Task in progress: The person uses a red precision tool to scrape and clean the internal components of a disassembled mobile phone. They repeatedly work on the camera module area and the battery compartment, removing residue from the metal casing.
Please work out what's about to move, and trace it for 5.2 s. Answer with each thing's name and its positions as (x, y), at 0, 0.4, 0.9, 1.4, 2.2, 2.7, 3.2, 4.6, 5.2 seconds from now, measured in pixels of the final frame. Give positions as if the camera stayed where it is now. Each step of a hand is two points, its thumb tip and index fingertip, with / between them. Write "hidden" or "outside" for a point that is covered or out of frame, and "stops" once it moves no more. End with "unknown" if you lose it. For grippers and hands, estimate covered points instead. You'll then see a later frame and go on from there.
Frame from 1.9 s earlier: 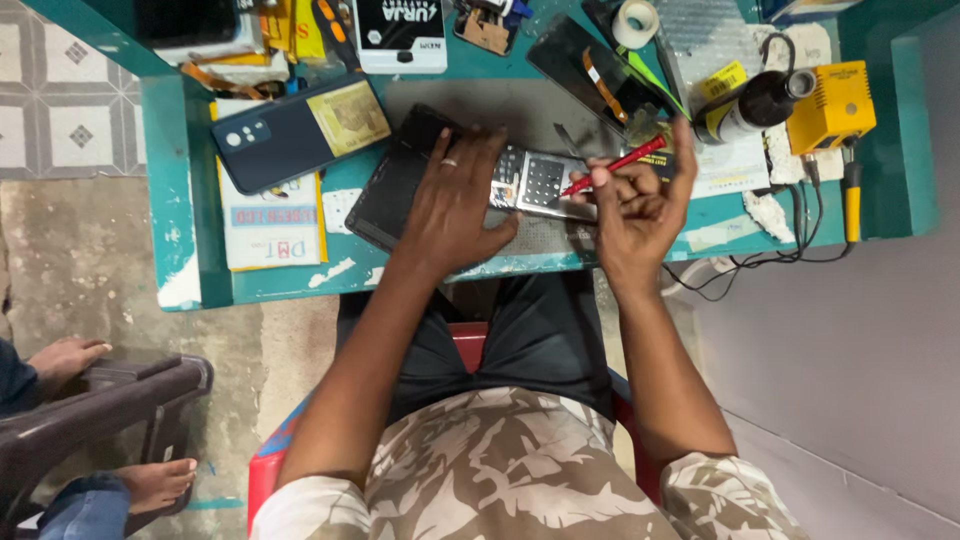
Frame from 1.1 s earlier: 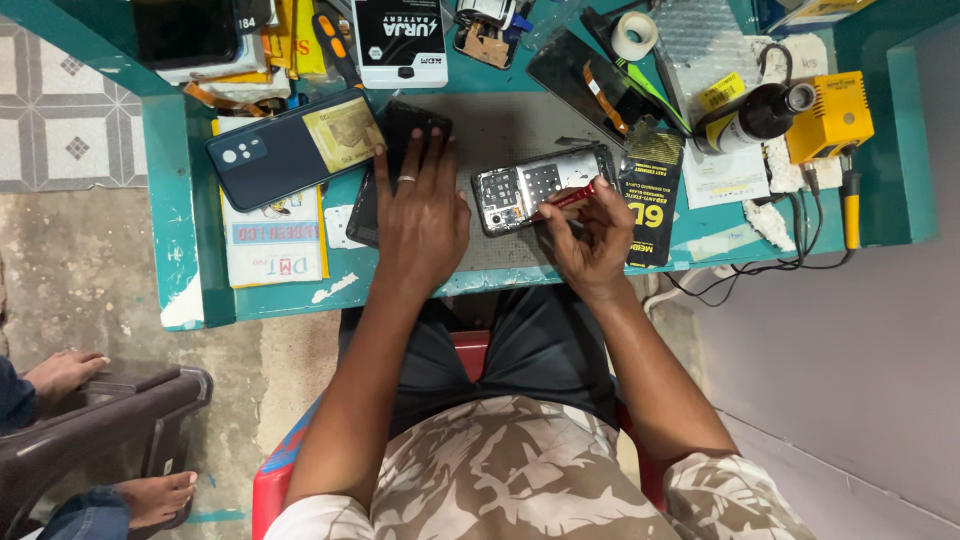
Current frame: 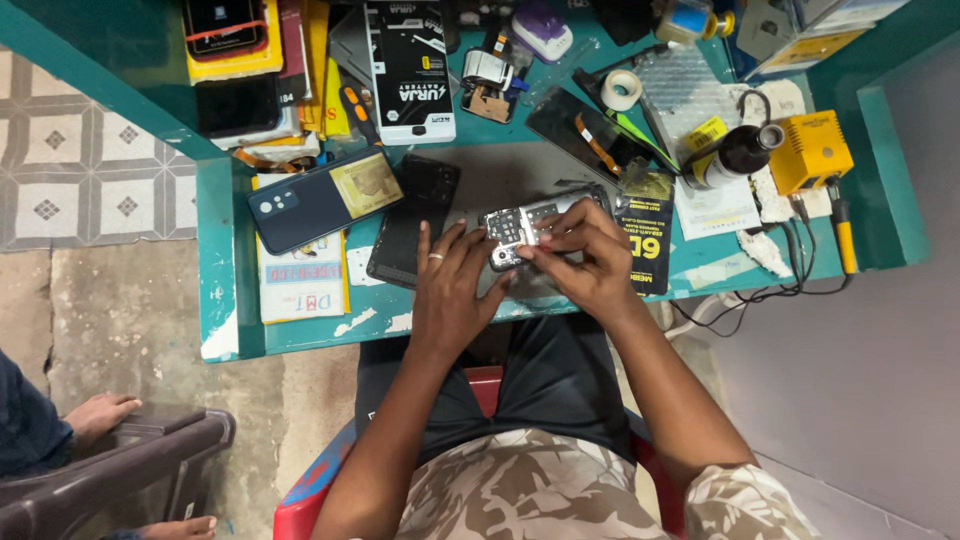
red precision screwdriver: (538, 240) (535, 232) (524, 233) (534, 223) (536, 221) (563, 232) (560, 231) (526, 223) (527, 222)
right hand: (523, 251)/(549, 245) (531, 234)/(542, 221) (519, 247)/(530, 227) (541, 223)/(538, 198) (536, 225)/(538, 190) (554, 243)/(595, 210) (549, 240)/(586, 207) (530, 223)/(533, 205) (530, 225)/(529, 194)

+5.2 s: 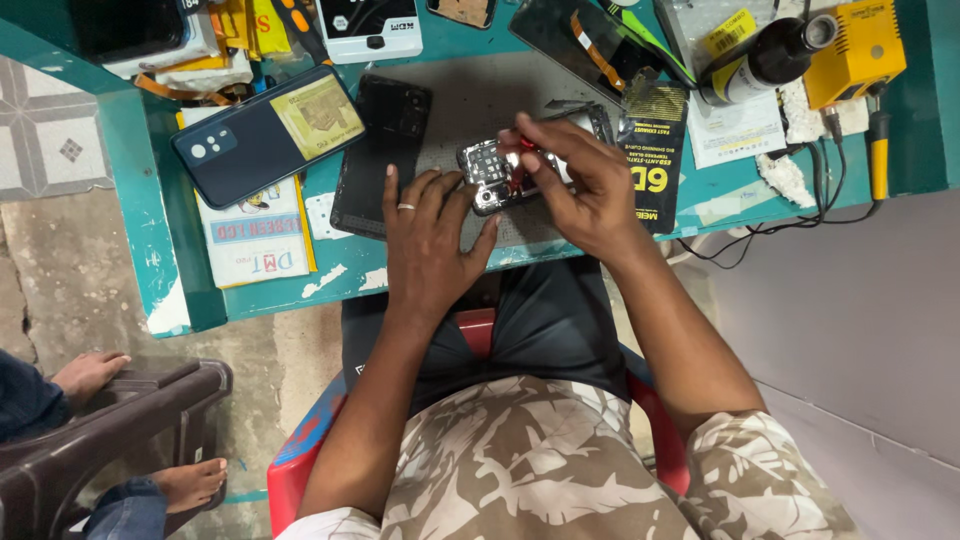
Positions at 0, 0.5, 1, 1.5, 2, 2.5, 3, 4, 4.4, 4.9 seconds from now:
red precision screwdriver: (521, 162) (511, 169) (506, 172) (529, 200) (532, 205) (546, 191) (643, 172) (644, 199) (654, 200) (650, 196)
disassembled phone with exposed metal: (534, 159) (533, 154) (534, 154) (547, 185) (535, 194) (543, 181) (555, 187) (562, 190) (553, 192) (553, 192)
navy phone case with banknote: (269, 137) (269, 137) (269, 137) (269, 137) (269, 137) (269, 137) (269, 137) (269, 137) (311, 178) (309, 169)
left hand: (496, 217)/(471, 187) (497, 210)/(500, 193) (497, 213)/(494, 204) (510, 236)/(492, 193) (513, 245)/(499, 213) (525, 235)/(504, 211) (533, 242)/(528, 220) (527, 237)/(521, 224) (420, 211)/(410, 203) (350, 203)/(343, 202)
right hand: (525, 165)/(521, 127) (519, 170)/(509, 134) (507, 184)/(502, 154) (519, 206)/(527, 176) (531, 214)/(532, 185) (541, 210)/(558, 182) (651, 173)/(747, 155) (656, 199)/(724, 170) (663, 202)/(714, 170) (661, 195)/(711, 164)

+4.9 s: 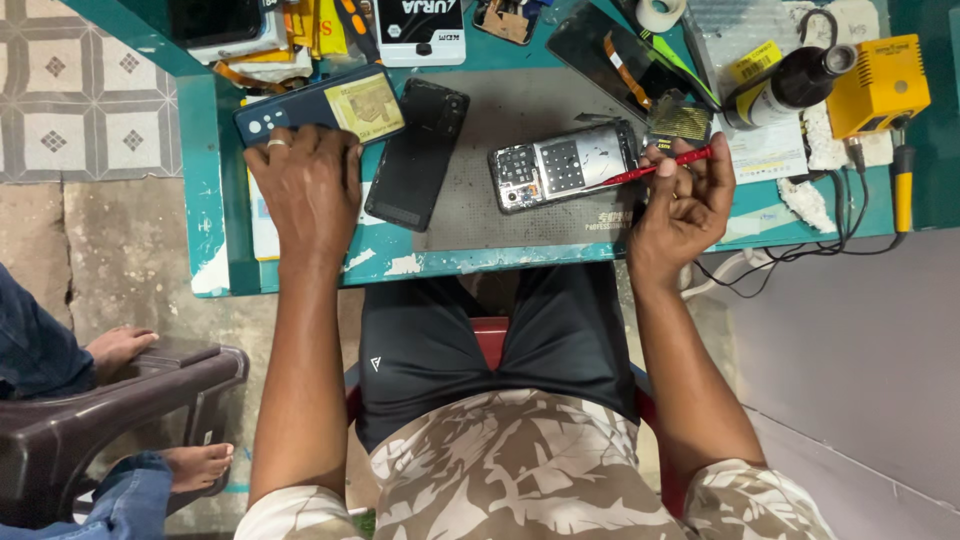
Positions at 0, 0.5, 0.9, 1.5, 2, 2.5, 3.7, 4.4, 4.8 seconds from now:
red precision screwdriver: (657, 166) (654, 168) (645, 173) (582, 183) (563, 185) (528, 182) (520, 172) stops
navy phone case with banknote: (319, 116) (319, 126) (307, 133) stops
left hand: (354, 145)/(348, 144) (354, 159)/(341, 164) (349, 158)/(341, 158) (518, 220)/(495, 184) (512, 217)/(492, 189) (509, 220)/(493, 189) (514, 212)/(511, 202) (508, 215)/(506, 197) (502, 214)/(503, 192)
right hand: (667, 164)/(720, 135) (664, 166)/(711, 136) (659, 169)/(706, 139) (584, 189)/(625, 160) (558, 192)/(595, 169) (506, 200)/(529, 185) (515, 181)/(515, 161) (511, 192)/(506, 164) (513, 202)/(523, 167)

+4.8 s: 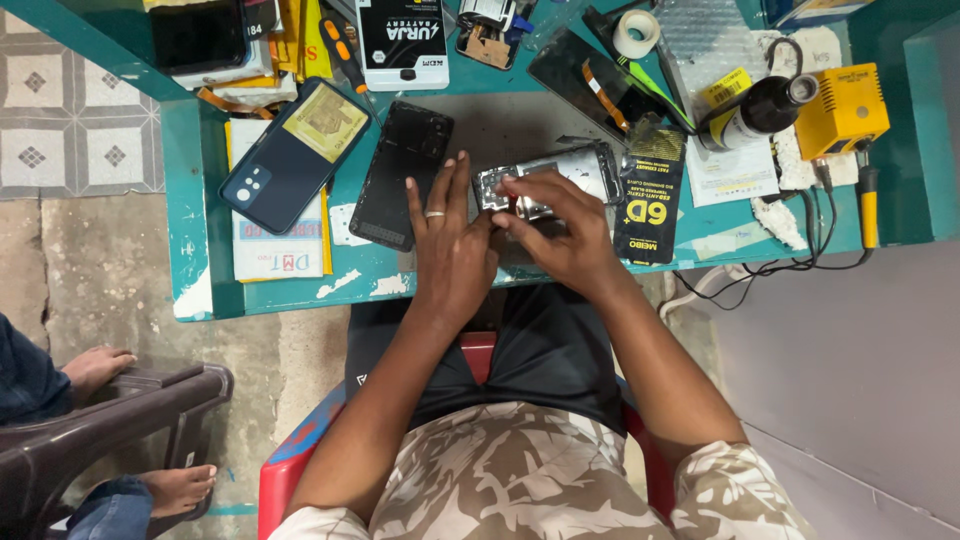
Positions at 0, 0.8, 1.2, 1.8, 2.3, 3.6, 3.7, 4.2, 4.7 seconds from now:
red precision screwdriver: (507, 197) (605, 204) (602, 206) (594, 209) stops
left hand: (492, 232)/(493, 209) (512, 220)/(500, 217) (515, 218)/(498, 220) (517, 221)/(503, 212) (514, 226)/(503, 220) (499, 180)/(470, 190) (486, 199)/(477, 191) (499, 211)/(487, 225) (504, 208)/(490, 213)
right hand: (503, 221)/(512, 188) (626, 200)/(659, 180) (621, 202)/(653, 181) (615, 204)/(646, 182) stops

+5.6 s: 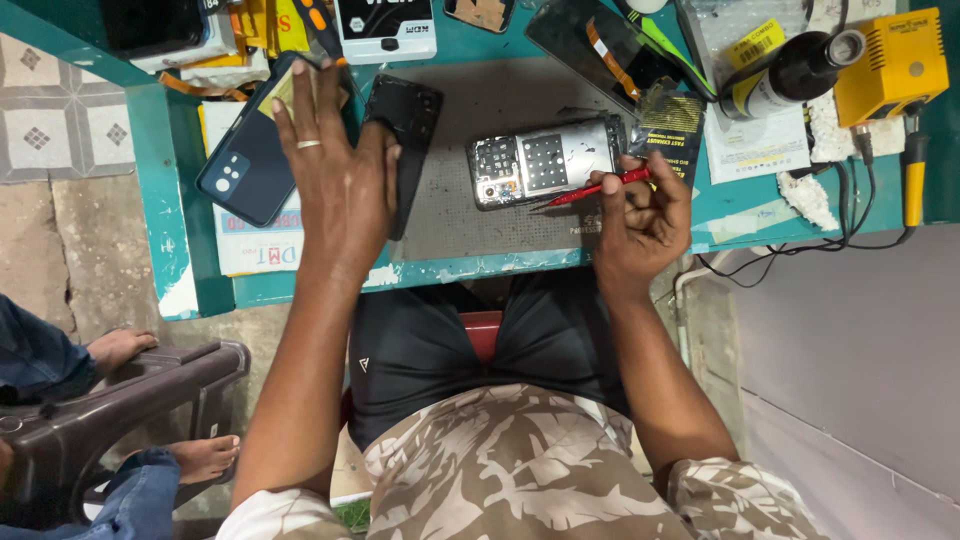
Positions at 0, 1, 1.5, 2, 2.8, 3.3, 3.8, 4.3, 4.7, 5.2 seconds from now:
red precision screwdriver: (591, 189) (528, 172) (503, 173) (465, 166) (468, 170) (472, 159) (481, 151) (484, 151) (582, 149) (588, 170)
disassembled phone with exposed metal: (546, 160) (540, 153) (538, 157) (534, 158) (529, 157) (529, 157) (529, 157) (529, 157) (526, 162) (537, 163)
left hand: (395, 142)/(380, 146) (477, 206)/(467, 174) (479, 211)/(471, 176) (477, 214)/(459, 167) (448, 210)/(446, 174) (447, 209)/(452, 180) (450, 209)/(456, 182) (454, 210)/(456, 182) (473, 208)/(473, 195) (458, 205)/(470, 197)
right hand: (613, 182)/(652, 156) (512, 191)/(557, 146) (489, 188)/(514, 139) (462, 180)/(467, 159) (454, 185)/(472, 160) (475, 162)/(463, 127) (475, 160)/(471, 109) (468, 178)/(473, 126) (581, 154)/(659, 110) (587, 176)/(646, 130)

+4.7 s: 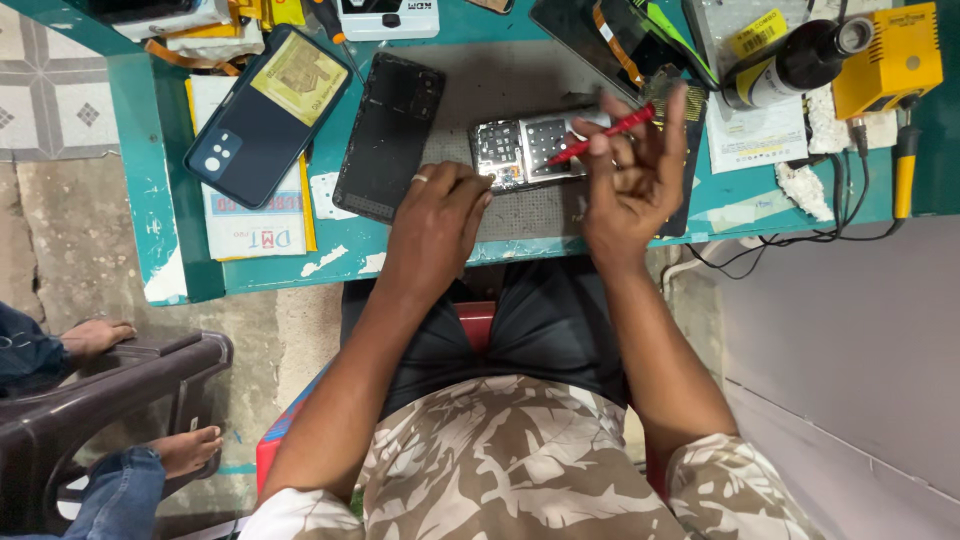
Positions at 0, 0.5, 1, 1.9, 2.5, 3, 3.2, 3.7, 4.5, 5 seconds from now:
red precision screwdriver: (600, 137) (603, 159) (596, 163) stops
disassembled phone with exposed metal: (547, 148) (558, 149) (563, 150) (564, 144) (567, 145) (569, 144) (568, 143) (569, 144) stops
left hand: (486, 196)/(487, 182) (470, 193)/(482, 185) (475, 191)/(481, 195) (494, 183)/(486, 192) (495, 180)/(484, 188) stops
right hand: (599, 142)/(680, 98) (603, 164)/(665, 118) (600, 162)/(653, 116) (594, 162)/(642, 115) stops

